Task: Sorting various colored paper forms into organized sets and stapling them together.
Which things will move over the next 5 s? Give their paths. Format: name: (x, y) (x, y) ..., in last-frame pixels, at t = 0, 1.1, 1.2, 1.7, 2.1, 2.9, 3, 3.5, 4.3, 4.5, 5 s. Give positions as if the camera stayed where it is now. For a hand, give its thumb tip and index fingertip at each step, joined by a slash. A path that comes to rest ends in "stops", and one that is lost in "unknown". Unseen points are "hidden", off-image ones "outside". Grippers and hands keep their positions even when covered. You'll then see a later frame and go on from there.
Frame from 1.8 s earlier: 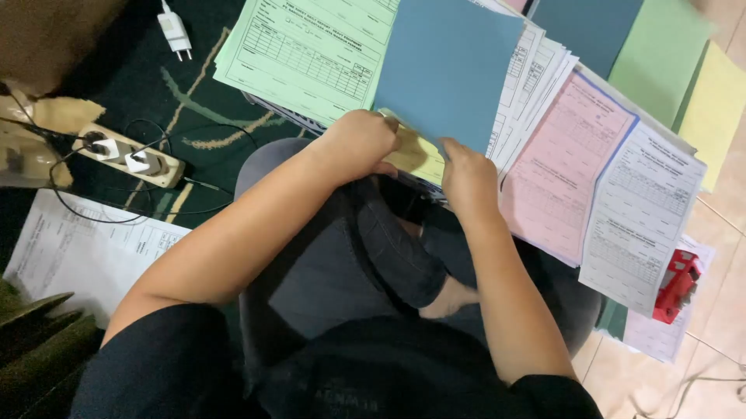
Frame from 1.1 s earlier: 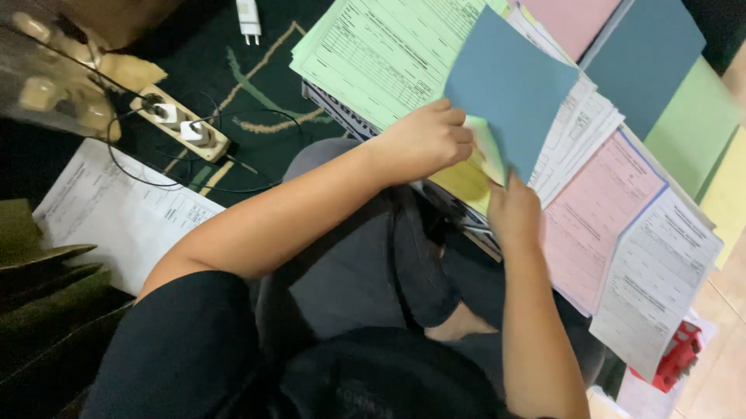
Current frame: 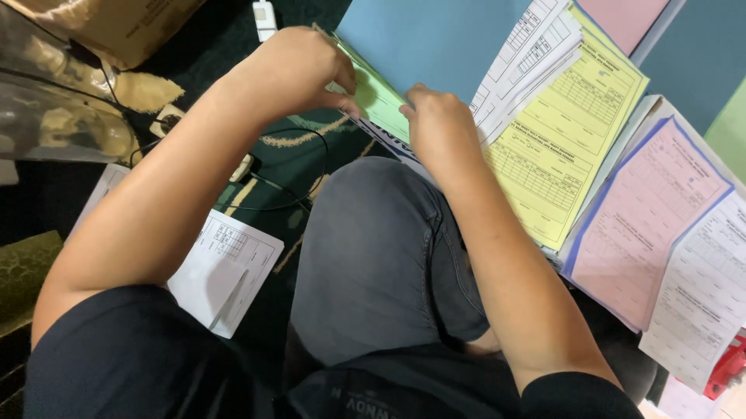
bundle of forms with blue cover: (449, 52) (440, 53) (438, 55) (595, 120) outside (736, 334) (743, 338) (744, 359) (696, 312) (688, 313) (688, 312)
left hand: (351, 116)/(344, 89) (334, 97)/(326, 96) (338, 94)/(333, 91) (590, 336)/(611, 319) (669, 369)/(663, 357) (658, 357)/(660, 357) (677, 363)/(679, 367) (612, 284)/(615, 272) (566, 291)/(589, 270) (563, 290)/(584, 271) (567, 297)/(586, 275)
right hand: (410, 112)/(414, 107) (398, 109)/(405, 107) (388, 109)/(401, 105) (678, 208)/(692, 181) outside (671, 379)/(686, 361) (673, 382)/(681, 362) (685, 404)/(682, 402) (654, 371)/(664, 360) stops

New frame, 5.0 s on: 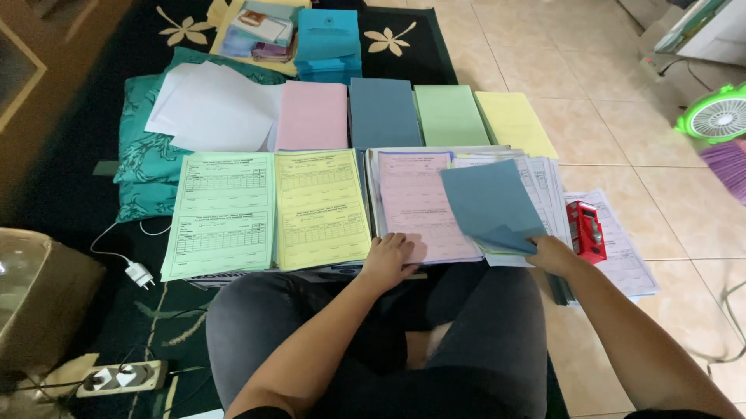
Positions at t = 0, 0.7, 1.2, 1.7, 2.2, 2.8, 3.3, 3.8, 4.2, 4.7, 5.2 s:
bundle of forms with blue cover: (495, 205) (504, 198) (509, 195) (511, 196) (493, 198) (427, 195) (433, 196) (430, 195) (419, 201) stops
left hand: (414, 269)/(411, 247) (417, 264)/(415, 244) (418, 263)/(418, 242) (419, 263)/(418, 241) (420, 272)/(405, 252) (421, 271)/(412, 261) (416, 270)/(409, 258) (408, 262)/(406, 260) (407, 249)/(408, 247) (409, 248)/(402, 249) (400, 247)/(398, 247)
right hand: (525, 253)/(528, 243) (531, 255)/(535, 244) (529, 254)/(536, 242) (532, 257)/(535, 240) (533, 244)/(514, 233) (457, 242)/(441, 239) (448, 247)/(441, 239) (445, 240)/(446, 240) (440, 261)/(431, 246) (446, 257)/(436, 244) (438, 256)/(434, 247)

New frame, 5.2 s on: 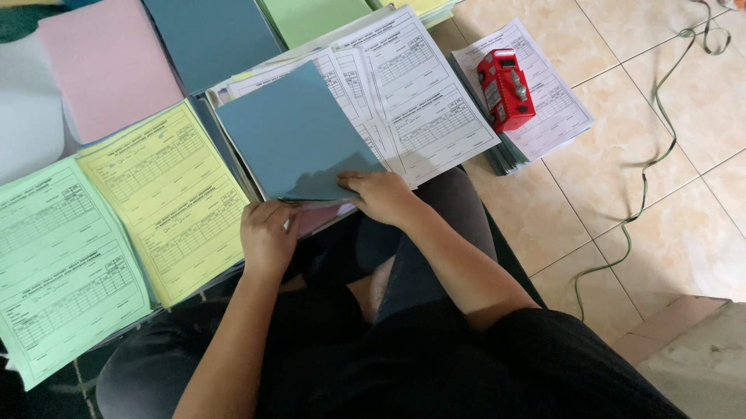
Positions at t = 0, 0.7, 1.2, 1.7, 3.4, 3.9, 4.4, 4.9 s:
bundle of forms with blue cover: (303, 134) (284, 112) (90, 193) (109, 189) (390, 95) (380, 103) (387, 104) (263, 112)
left hand: (299, 209)/(296, 211) (190, 277)/(169, 266) (161, 280)/(165, 282) (45, 302)/(17, 291) (415, 195)/(407, 184) (391, 187)/(382, 188) (401, 165)/(397, 166) (304, 233)/(290, 227)
right hand: (351, 198)/(343, 186) (346, 135)/(360, 125) (182, 225)/(171, 219) (166, 196)/(167, 169) (442, 89)/(402, 73) (445, 147)/(418, 141) (439, 160)/(420, 143) (325, 135)/(308, 123)

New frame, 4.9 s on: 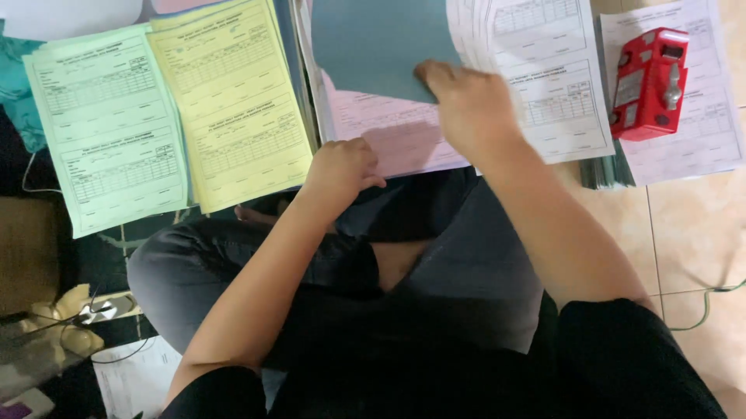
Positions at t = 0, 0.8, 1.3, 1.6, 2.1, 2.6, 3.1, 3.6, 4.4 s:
bundle of forms with blue cover: (390, 47) (369, 68) (375, 73) (364, 72) (221, 22) (184, 84) (43, 67) (121, 113) (545, 47)
left hand: (378, 183)/(367, 172) (390, 183)/(376, 173) (383, 170)/(371, 178) (371, 160)/(360, 167) (251, 200)/(235, 185) (188, 169)/(186, 184) (125, 218)/(106, 199) (31, 196)/(23, 189) (527, 152)/(521, 147)
right hand: (444, 93)/(431, 74) (427, 146)/(405, 136) (422, 155)/(410, 143) (417, 160)/(419, 141) (300, 83)/(266, 61) (276, 158)/(278, 132) (72, 102)/(68, 102) (149, 156)/(155, 150) (607, 92)/(574, 76)

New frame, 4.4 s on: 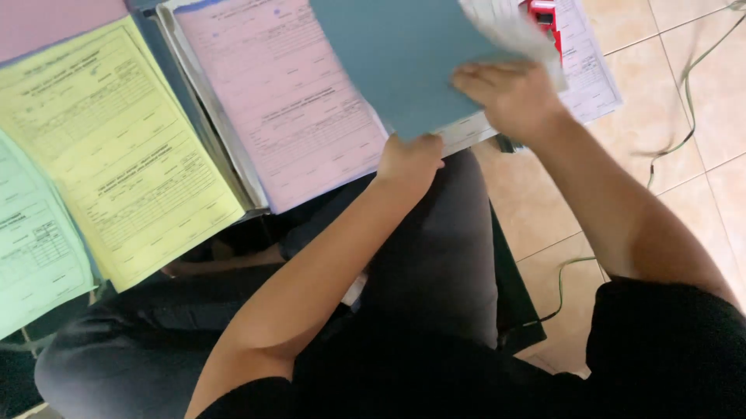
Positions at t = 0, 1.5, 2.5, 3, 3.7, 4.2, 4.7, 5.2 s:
bundle of forms with blue cover: (420, 58) (438, 52) (171, 52) (93, 144) (60, 157) outside outside outside
left hand: (434, 151)/(429, 147) (326, 176)/(307, 164) (187, 249)/(161, 235) (186, 242)/(161, 241) (118, 249)/(117, 252) (34, 316)/(2, 305) outside outside
right hand: (481, 85)/(451, 77) (502, 57)/(498, 40) (225, 64)/(211, 38) (191, 202)/(170, 198) (192, 219)/(184, 189) outside (13, 283)/(9, 271) (52, 300)/(27, 270)

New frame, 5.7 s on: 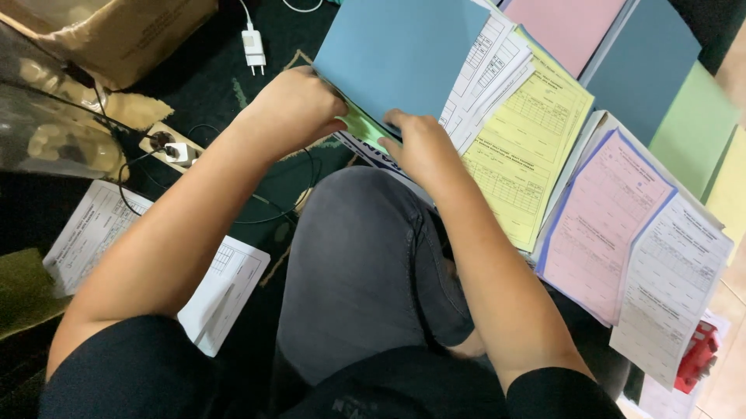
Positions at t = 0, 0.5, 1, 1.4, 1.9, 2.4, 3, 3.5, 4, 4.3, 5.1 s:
bundle of forms with blue cover: (414, 64) (463, 57) outside (644, 285) (653, 288) (653, 292) (672, 295) (698, 222) (615, 200) (591, 196) outside
yellow printed form: (522, 151) (522, 151) (522, 151) (522, 151) (522, 151) (522, 151) (522, 151) (522, 151) (522, 151) (419, 30) (453, 93)
left hand: (336, 122)/(330, 116) (458, 167)/(484, 142) (619, 356)/(616, 348) (588, 335)/(578, 321) (591, 343)/(589, 332) (600, 345)/(597, 339) (663, 353)/(662, 346) (531, 269)/(529, 252) (599, 261)/(587, 263) (490, 119)/(506, 65) (438, 180)/(443, 172)
right hand: (387, 144)/(390, 124) (493, 117)/(498, 116) outside (631, 356)/(628, 333) (635, 352)/(628, 341) (630, 362)/(623, 338) (623, 358)/(624, 333) (688, 279)/(685, 258) (552, 276)/(558, 254) (566, 267)/(567, 254) outside

